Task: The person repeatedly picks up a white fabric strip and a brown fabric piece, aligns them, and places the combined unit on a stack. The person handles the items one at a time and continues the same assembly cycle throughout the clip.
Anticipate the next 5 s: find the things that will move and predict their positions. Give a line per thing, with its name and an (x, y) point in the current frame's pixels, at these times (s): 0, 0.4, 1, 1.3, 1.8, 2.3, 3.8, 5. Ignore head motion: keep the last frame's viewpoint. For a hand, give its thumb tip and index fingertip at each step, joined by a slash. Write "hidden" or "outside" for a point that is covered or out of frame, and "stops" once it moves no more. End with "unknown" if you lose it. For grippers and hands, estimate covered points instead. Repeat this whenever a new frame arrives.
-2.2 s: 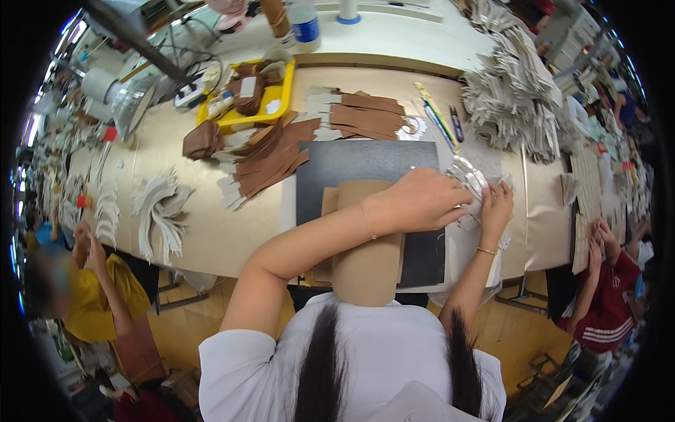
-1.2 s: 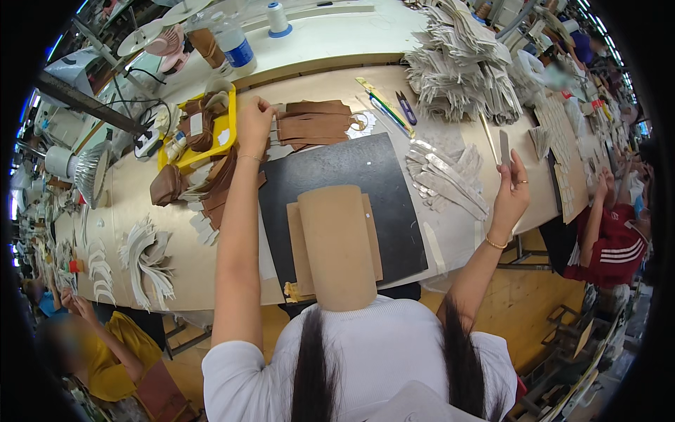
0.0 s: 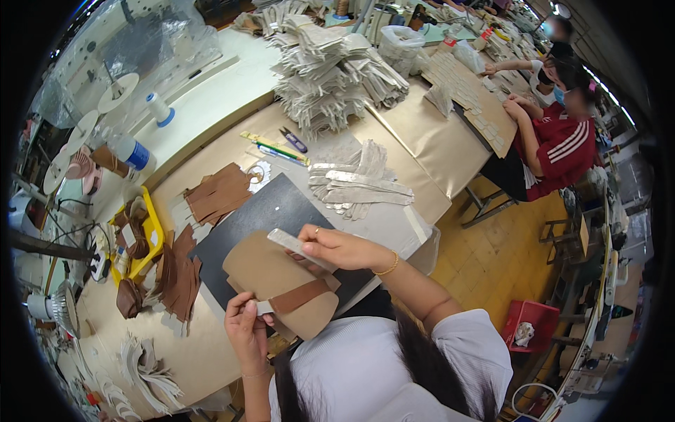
white fabric strip: (293, 246) (324, 247) (362, 184) (305, 247) (282, 294) (283, 295) (290, 294) (290, 308)
brown strip with grey tab: (295, 298) (302, 297) (301, 290) (290, 283) (286, 299) (291, 299) (297, 300) (295, 314)
left hand: (249, 303)/(248, 295) (255, 312)/(253, 305) (254, 314)/(248, 303) (249, 314)/(248, 305) (226, 311)/(252, 305) (253, 316)/(252, 305) (257, 310)/(241, 306) (249, 316)/(232, 310)
right hand: (302, 245)/(301, 252) (320, 248)/(319, 252) (352, 200)/(345, 202) (299, 250)/(304, 247) (264, 295)/(278, 290) (266, 294)/(279, 289) (282, 287)/(287, 267) (303, 273)/(311, 279)

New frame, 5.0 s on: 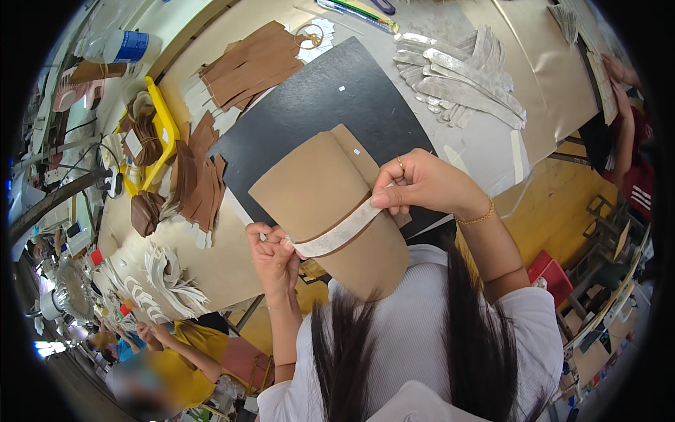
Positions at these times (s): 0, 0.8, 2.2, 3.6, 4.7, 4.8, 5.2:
white fabric strip: (343, 232) (340, 233) (348, 243) (284, 113) stops
brown strip with grey tab: (347, 241) (344, 242) (363, 205) (289, 119) stops
white fabric strip: hidden hidden hidden (470, 66) (326, 248) stops
brown strip with grey tab: hidden hidden hidden (248, 74) (323, 238) stops
left hand: (286, 240)/(264, 227) (285, 242)/(263, 230) (292, 261)/(288, 243) (200, 92)/(196, 92) (276, 245)/(307, 231) (268, 243)/(308, 231) (302, 257)/(308, 234)
right hand: (373, 203)/(381, 206) (386, 235)/(375, 200) (423, 225)/(424, 120) (494, 65)/(495, 65) (341, 245)/(354, 237) stops

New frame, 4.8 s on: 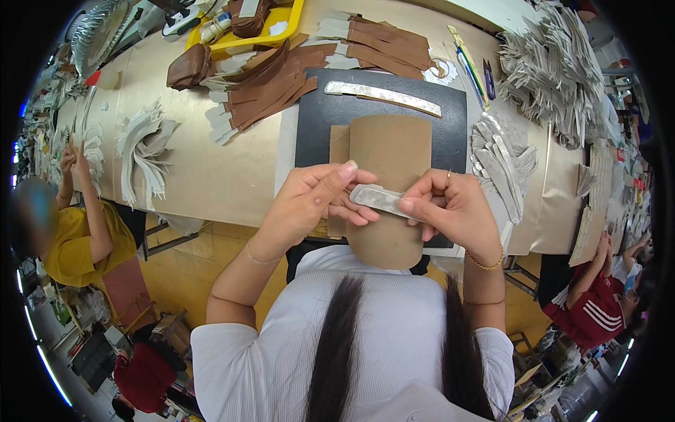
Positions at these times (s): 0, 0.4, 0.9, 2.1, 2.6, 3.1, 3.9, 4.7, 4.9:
white fabric strip: (384, 200) (384, 200) (388, 202) (392, 208) (391, 214) (384, 214) (381, 214) (393, 203) (397, 203)
brown strip with grey tab: (388, 191) (387, 191) (397, 194) (396, 200) (392, 205) (384, 207) (381, 207) (394, 196) (397, 196)
left hand: (347, 162)/(370, 181) (362, 194)/(371, 182) (362, 195)/(369, 178) (353, 196)/(342, 165) (331, 195)/(320, 162) (330, 196)/(319, 160) (329, 195)/(317, 159) (317, 184)/(298, 148) (327, 188)/(310, 147)
right hand: (403, 202)/(408, 205) (399, 202)/(408, 206) (405, 211)/(413, 207) (412, 209)/(427, 210) (429, 212)/(433, 215) (413, 210)/(413, 212) (416, 208)/(415, 208) (333, 269)/(353, 196) (319, 254)/(339, 193)

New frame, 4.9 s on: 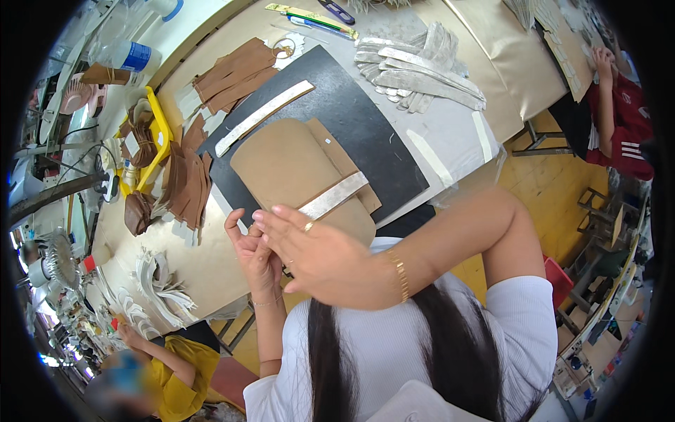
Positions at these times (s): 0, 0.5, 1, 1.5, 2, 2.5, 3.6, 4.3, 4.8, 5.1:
white fabric strip: (328, 199) (318, 220) (322, 234) (290, 274) (190, 77) (274, 115) (267, 118) stops
brown strip with grey tab: (324, 193) (321, 226) (319, 227) (303, 283) (196, 91) (277, 120) (270, 122) stops
white fabric strip: hidden hidden hidden (414, 59) (425, 50) (439, 39) (446, 33) (293, 223) (298, 220) (309, 212)
brown strip with grey tab: hidden hidden hidden hidden hidden hidden (260, 176) (298, 208) (300, 207) (316, 219)
left hand: (266, 232)/(238, 209) (274, 232)/(246, 207) (267, 250)/(265, 235) (176, 248)/(173, 237) (149, 105)/(149, 80) (222, 138)/(218, 135) (194, 205)/(189, 178) (244, 220)/(277, 211) (277, 230)/(278, 213) (276, 227)/(278, 212)
right hand: (292, 288)/(265, 236) (371, 247)/(351, 178) (405, 125)/(409, 91) (425, 69)/(423, 56) (440, 62)/(441, 58) (455, 57)/(453, 51) (458, 61)/(460, 49) (305, 213)/(318, 208) (307, 210)/(322, 203) (321, 203)/(332, 192)

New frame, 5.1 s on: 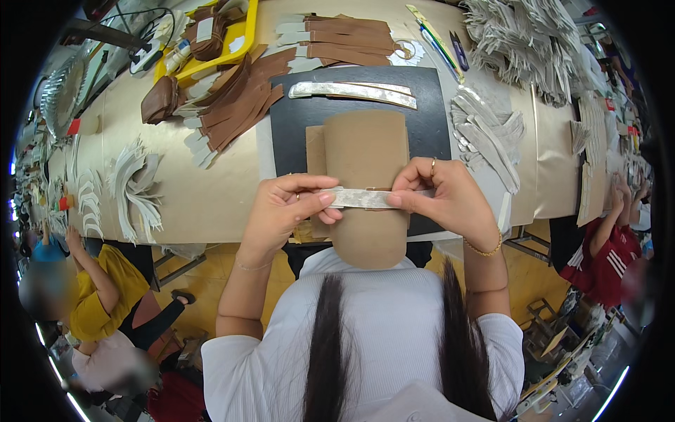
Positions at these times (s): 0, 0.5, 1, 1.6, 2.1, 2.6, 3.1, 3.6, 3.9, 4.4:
white fabric strip: (370, 198) (370, 203) (361, 210) (354, 212) (353, 208) (354, 194) (356, 200) (359, 208) (384, 179) (345, 92)
brown strip with grey tab: (373, 208) (370, 212) (360, 219) (353, 221) (352, 217) (353, 213) (355, 209) (360, 216) (386, 189) (354, 101)
left hand: (328, 195)/(333, 182) (325, 195)/(313, 167) (314, 198)/(300, 167) (309, 197)/(293, 165) (308, 195)/(296, 164) (307, 196)/(294, 169) (317, 198)/(302, 173) (315, 200)/(312, 177) (318, 146)/(321, 126) (291, 75)/(284, 67)
right hand: (391, 198)/(401, 194) (397, 199)/(411, 199) (408, 200)/(408, 209) (402, 198)/(394, 203) (401, 213)/(399, 200) (357, 256)/(362, 193) (400, 262)/(389, 195) (394, 241)/(412, 180) (475, 167)/(486, 147) (494, 146)/(497, 139)

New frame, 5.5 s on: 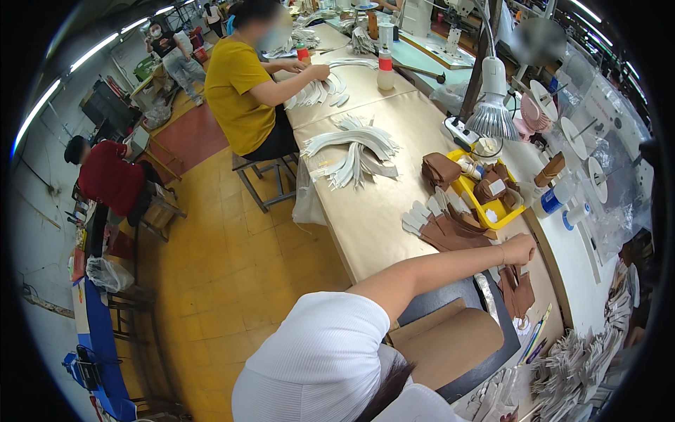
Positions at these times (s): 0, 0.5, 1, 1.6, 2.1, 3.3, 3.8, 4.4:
white fabric strip: hidden (516, 408) (515, 406) (511, 391) (494, 375) (457, 349) (456, 353) (458, 358)
brown strip with grey tab: (519, 276) (567, 312) (453, 344) (451, 349) (456, 358) (460, 341) (452, 359) (452, 361)
left hand: (525, 259)/(525, 260) (556, 293)/(563, 286) (451, 317)/(455, 310) (446, 321)/(454, 313) (448, 326)/(454, 322) (450, 338)/(458, 333) (452, 335)/(457, 326) (454, 345)/(460, 332)
right hand: (510, 421)/(515, 419) (510, 418)/(515, 416) (506, 415)/(512, 412) (503, 402)/(508, 399) (497, 385)/(495, 386) (464, 356)/(463, 363) (462, 364)/(463, 368) (465, 371)/(468, 380)

